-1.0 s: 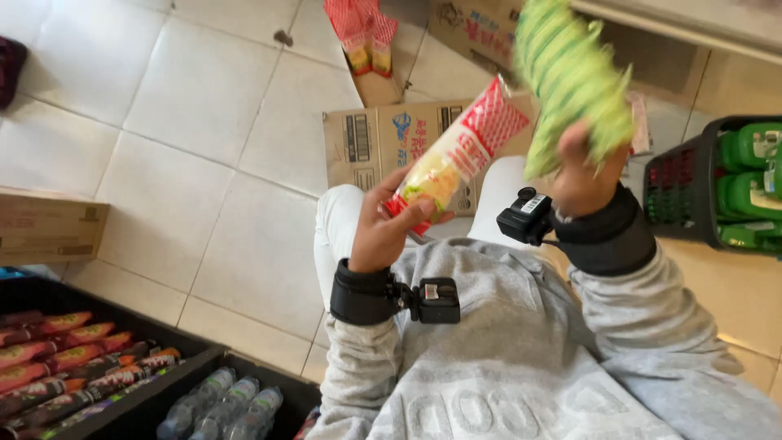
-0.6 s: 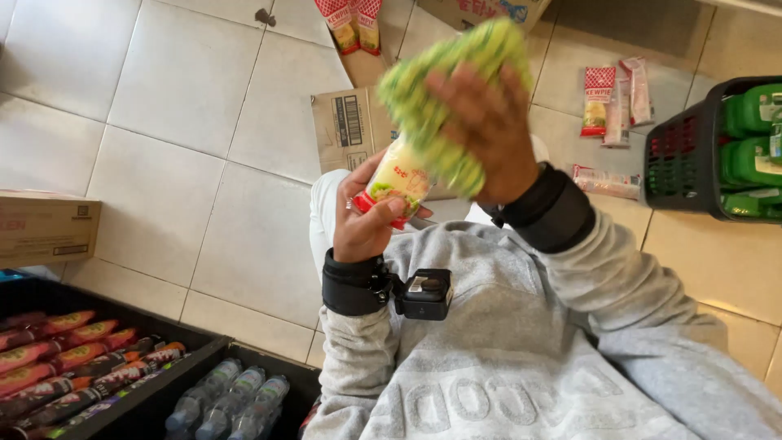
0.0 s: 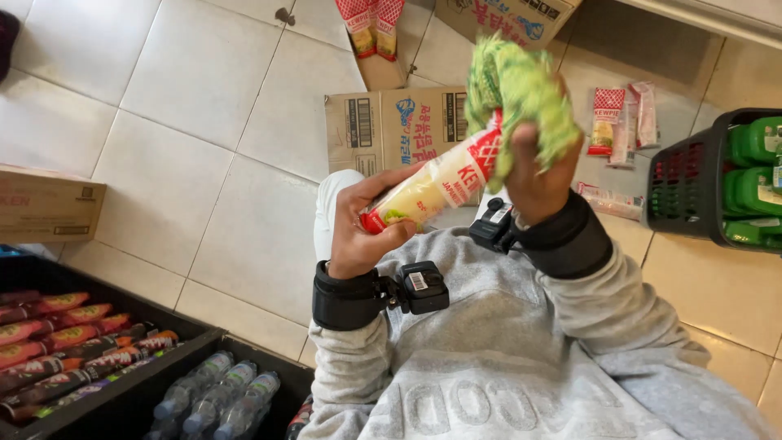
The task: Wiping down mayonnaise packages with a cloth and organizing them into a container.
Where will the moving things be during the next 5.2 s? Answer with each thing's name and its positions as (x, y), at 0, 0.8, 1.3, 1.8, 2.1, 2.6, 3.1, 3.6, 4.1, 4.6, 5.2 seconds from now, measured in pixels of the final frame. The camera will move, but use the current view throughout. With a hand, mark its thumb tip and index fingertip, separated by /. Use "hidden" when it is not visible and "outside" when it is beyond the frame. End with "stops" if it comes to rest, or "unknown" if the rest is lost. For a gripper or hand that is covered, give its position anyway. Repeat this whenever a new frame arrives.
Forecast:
Kewpie mayonnaise package: (442, 183) (458, 187) (455, 173) (431, 196) (501, 132) (524, 105) (472, 172) (490, 157) (447, 187) (471, 113) (453, 153)
green striped cloth: (519, 104) (525, 109) (665, 77) (478, 146) (433, 198) (449, 167) (545, 94) (642, 32) (495, 110) (430, 203) (531, 82)
left hand: (413, 223)/(419, 166) (421, 221)/(435, 172) (436, 223)/(432, 170) (444, 215)/(439, 163) (433, 184)/(428, 141) (456, 215)/(402, 128) (452, 218)/(441, 154) (450, 214)/(450, 166) (417, 166)/(453, 144) (406, 173)/(426, 147) (399, 168)/(441, 158)
right hand: (502, 136)/(525, 85) (541, 106)/(532, 95) (702, 79)/(700, 49) (456, 187)/(457, 152) (430, 248)/(420, 223) (431, 210)/(439, 177) (536, 99)/(535, 90) (707, 9)/(663, 11) (468, 167)/(467, 127) (439, 235)/(444, 231) (508, 80)/(514, 72)

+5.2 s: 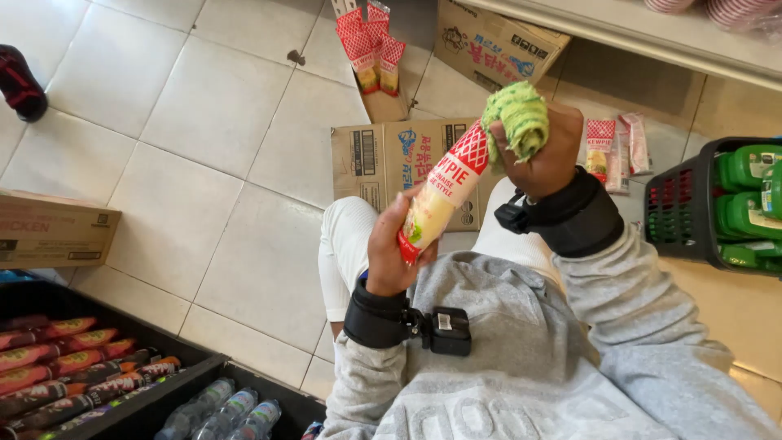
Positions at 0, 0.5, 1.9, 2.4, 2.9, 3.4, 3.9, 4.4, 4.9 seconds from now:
Kewpie mayonnaise package: (448, 183) (424, 170) (386, 156) (392, 159) (396, 160) (392, 158) (397, 132) (378, 124) (393, 161)
green striped cloth: (517, 120) (621, 99) (578, 158) (572, 168) (567, 175) (568, 174) (433, 223) (407, 178) (513, 134)
left hand: (398, 196)/(437, 188) (399, 199)/(436, 199) (424, 226)/(417, 180) (427, 224)/(424, 194) (438, 223)/(431, 175) (433, 223)/(427, 173) (401, 203)/(439, 159) (370, 179)/(411, 146) (404, 165)/(401, 152)
right hand: (496, 119)/(501, 111) (613, 117)/(633, 74) (601, 158)/(590, 124) (607, 166)/(587, 137) (593, 173)/(578, 149) (591, 173)/(577, 143) (450, 274)/(434, 248) (425, 224)/(400, 206) (582, 106)/(520, 100)

